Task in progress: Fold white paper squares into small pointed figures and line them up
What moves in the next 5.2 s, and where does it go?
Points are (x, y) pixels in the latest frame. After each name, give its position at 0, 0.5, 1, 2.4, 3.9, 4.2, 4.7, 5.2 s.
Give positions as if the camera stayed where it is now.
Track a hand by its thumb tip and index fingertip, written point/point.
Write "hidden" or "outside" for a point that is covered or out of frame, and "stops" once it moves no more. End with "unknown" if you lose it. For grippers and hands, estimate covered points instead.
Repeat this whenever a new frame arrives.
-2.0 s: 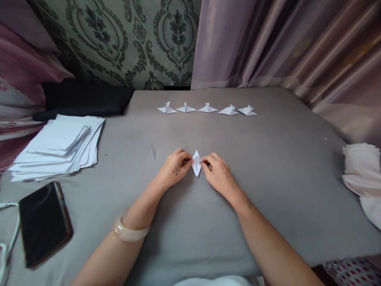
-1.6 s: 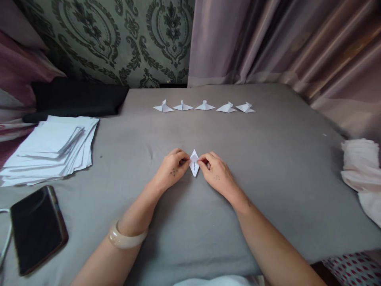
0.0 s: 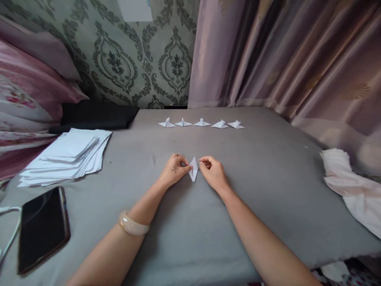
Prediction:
folded white paper figure: (193, 169) (183, 149) (186, 151) (190, 156) (190, 162) (189, 163) (192, 167) (185, 159)
left hand: (193, 167)/(188, 167) (183, 151)/(181, 148) (189, 154)/(187, 152) (191, 157)/(188, 157) (194, 156)/(193, 157) (196, 156)/(193, 160) (198, 160)/(195, 163) (189, 153)/(187, 155)
right hand: (201, 163)/(199, 162) (199, 157)/(199, 155) (191, 155)/(192, 153) (192, 156)/(192, 155) (192, 151)/(192, 152) (193, 152)/(194, 155) (192, 152)/(194, 156) (187, 157)/(187, 159)

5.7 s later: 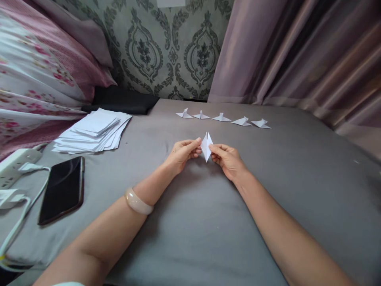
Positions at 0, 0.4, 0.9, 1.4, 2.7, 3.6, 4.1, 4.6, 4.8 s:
folded white paper figure: (207, 147) (206, 147) (204, 155) stops
left hand: (204, 139)/(202, 147) (205, 146)/(203, 145) (198, 152)/(204, 152) (196, 161)/(204, 157) (201, 154)/(197, 158) (200, 156)/(206, 157) (198, 163)/(206, 163) (190, 159)/(198, 161) (188, 156)/(199, 155)
right hand: (209, 146)/(210, 150) (209, 146)/(209, 150) (209, 153)/(207, 152) (213, 163)/(206, 160) (209, 156)/(212, 161) (210, 157)/(212, 158) (214, 164)/(204, 158) stops

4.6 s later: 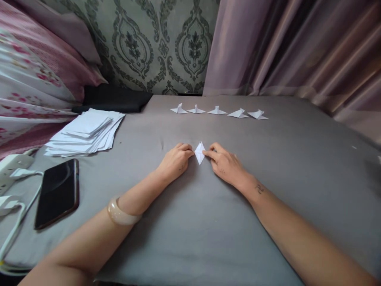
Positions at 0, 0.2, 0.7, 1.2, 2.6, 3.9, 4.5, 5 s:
left hand: (186, 155)/(195, 157) (184, 152)/(195, 151) (202, 156)/(201, 153) (204, 155)/(199, 155) (200, 142)/(199, 149) (193, 160)/(201, 158) (198, 155)/(196, 159) (199, 155)/(196, 159)
right hand: (212, 157)/(202, 154) (212, 157)/(202, 155) (216, 154)/(207, 152) (214, 155)/(206, 153) (207, 145)/(205, 147) (212, 159)/(204, 158) (208, 155)/(207, 158) (207, 154)/(208, 158)

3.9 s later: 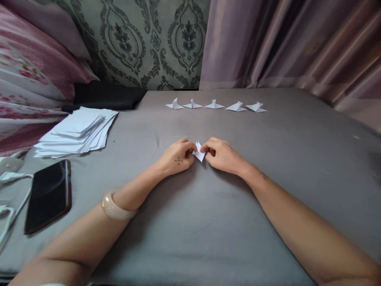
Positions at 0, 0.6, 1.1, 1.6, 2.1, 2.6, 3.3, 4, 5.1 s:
left hand: (190, 156)/(198, 154) (195, 150)/(193, 155) (196, 151)/(193, 155) (194, 153)/(200, 154) (193, 161)/(197, 161) (195, 154)/(195, 150) (195, 156)/(200, 150) (198, 150)/(196, 153) (185, 150)/(192, 144)
right hand: (210, 154)/(201, 154) (205, 150)/(204, 153) (204, 150)/(206, 153) (205, 150)/(202, 152) (211, 159)/(203, 157) (211, 156)/(205, 148) (202, 157)/(206, 155) (205, 150)/(202, 152) (217, 151)/(209, 143)

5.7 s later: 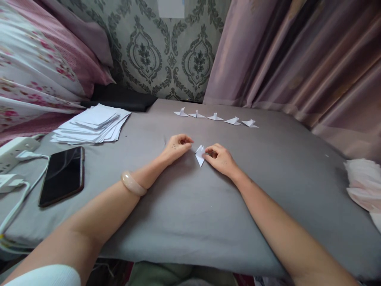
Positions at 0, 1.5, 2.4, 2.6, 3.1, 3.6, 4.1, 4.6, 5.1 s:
left hand: (191, 145)/(193, 144) (197, 154)/(195, 156) (194, 152)/(196, 146) (200, 153)/(199, 147) (202, 154)/(198, 156) (190, 154)/(198, 154) (198, 154)/(199, 155) (193, 154)/(201, 151) (204, 154)/(200, 156)
right hand: (204, 155)/(204, 154) (205, 154)/(204, 156) (217, 150)/(212, 146) (216, 151)/(211, 146) (211, 155)/(207, 151) (206, 155)/(206, 157) (205, 155)/(205, 156) (211, 153)/(207, 150) (212, 152)/(209, 149)

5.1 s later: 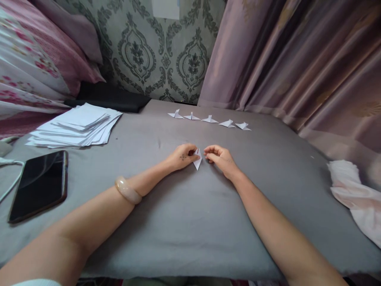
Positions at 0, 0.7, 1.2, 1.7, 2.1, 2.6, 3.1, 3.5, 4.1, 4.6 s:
right hand: (208, 156)/(205, 152) (201, 152)/(201, 155) (199, 149)/(200, 155) (200, 152)/(200, 155) (202, 155)/(203, 158) (202, 155)/(207, 157) (203, 155)/(206, 158) (206, 153)/(207, 154) (206, 153)/(206, 155) (213, 149)/(209, 150)

